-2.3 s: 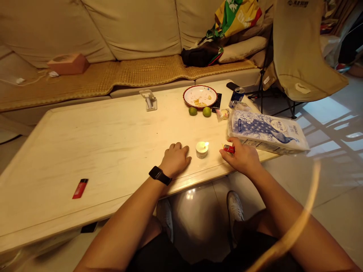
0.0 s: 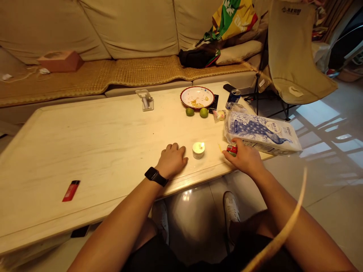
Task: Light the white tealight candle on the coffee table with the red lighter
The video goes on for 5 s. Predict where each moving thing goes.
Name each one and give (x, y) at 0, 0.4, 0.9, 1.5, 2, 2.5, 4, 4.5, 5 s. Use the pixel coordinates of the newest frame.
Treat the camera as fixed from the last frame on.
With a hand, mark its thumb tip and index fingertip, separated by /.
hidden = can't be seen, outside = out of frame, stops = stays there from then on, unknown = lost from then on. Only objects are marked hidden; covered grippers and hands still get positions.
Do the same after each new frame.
red lighter: (233, 150) (234, 150) (229, 150) (217, 149) (209, 147) (209, 147) (236, 150) (227, 152) (212, 148)
right hand: (225, 151)/(233, 141) (227, 152)/(234, 142) (224, 152)/(229, 142) (211, 150)/(217, 140) (205, 148)/(210, 138) (204, 148)/(209, 138) (226, 151)/(236, 140) (218, 152)/(227, 141) (207, 149)/(212, 138)

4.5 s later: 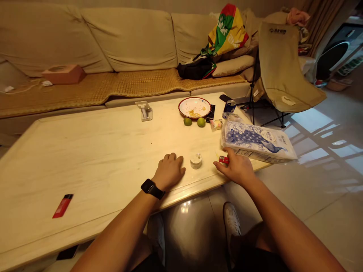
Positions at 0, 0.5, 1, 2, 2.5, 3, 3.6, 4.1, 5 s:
red lighter: (225, 160) (210, 157) (207, 156) (234, 157) (232, 158) (228, 157) (211, 156) (206, 156) (226, 157)
right hand: (216, 161)/(224, 149) (205, 158)/(210, 147) (202, 157)/(206, 146) (225, 159)/(233, 149) (224, 160)/(232, 149) (220, 160)/(228, 149) (206, 158)/(210, 147) (203, 158)/(207, 146) (217, 160)/(225, 149)

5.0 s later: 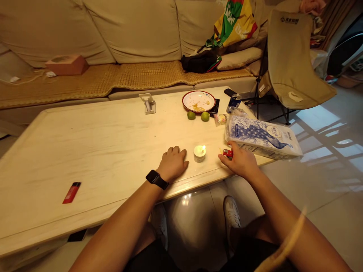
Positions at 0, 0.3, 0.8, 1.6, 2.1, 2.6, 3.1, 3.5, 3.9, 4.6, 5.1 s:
red lighter: (229, 153) (228, 153) (226, 153) (211, 152) (210, 151) (220, 152) (227, 153) (225, 154) (223, 154) (213, 152) (210, 151)
right hand: (220, 155)/(228, 144) (221, 156)/(229, 145) (219, 156)/(226, 144) (206, 153)/(211, 142) (205, 152)/(209, 141) (211, 154)/(220, 143) (219, 155)/(226, 144) (217, 156)/(225, 144) (216, 156)/(223, 145) (207, 153)/(213, 142) (206, 152)/(209, 141)

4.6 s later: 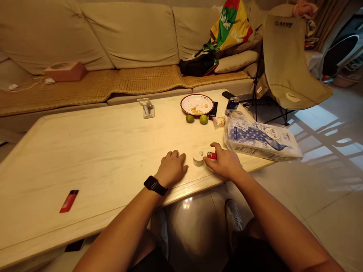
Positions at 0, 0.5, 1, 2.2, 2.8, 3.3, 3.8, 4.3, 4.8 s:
red lighter: (213, 156) (209, 155) (214, 154) (225, 157) (216, 155) (211, 155) stops
right hand: (206, 157)/(212, 145) (205, 156)/(209, 145) (206, 156)/(213, 144) (217, 160)/(225, 147) (209, 157)/(216, 146) (206, 156)/(210, 145) stops

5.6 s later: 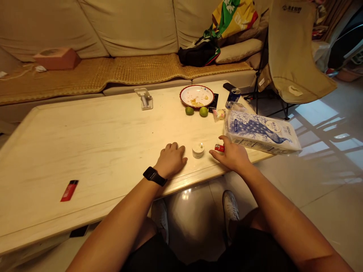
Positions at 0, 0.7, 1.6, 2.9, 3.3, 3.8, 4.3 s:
red lighter: (220, 148) (223, 150) (220, 150) (208, 147) (210, 146) (226, 148) (227, 149)
right hand: (211, 151)/(220, 138) (216, 153)/(223, 140) (213, 152)/(220, 141) (203, 148)/(208, 136) (205, 147)/(210, 136) (217, 150)/(226, 139) (219, 151)/(228, 140)

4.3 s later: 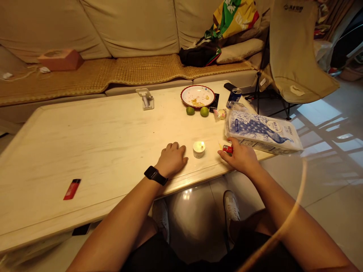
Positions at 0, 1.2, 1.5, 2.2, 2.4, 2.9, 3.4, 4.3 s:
red lighter: (228, 149) (222, 150) (216, 148) (208, 147) (208, 147) (210, 147) (225, 149) (226, 151)
right hand: (220, 151)/(228, 140) (215, 152)/(222, 140) (209, 150)/(216, 139) (204, 147)/(208, 136) (204, 147)/(209, 136) (205, 149)/(210, 136) (216, 152)/(225, 140) (218, 153)/(226, 142)

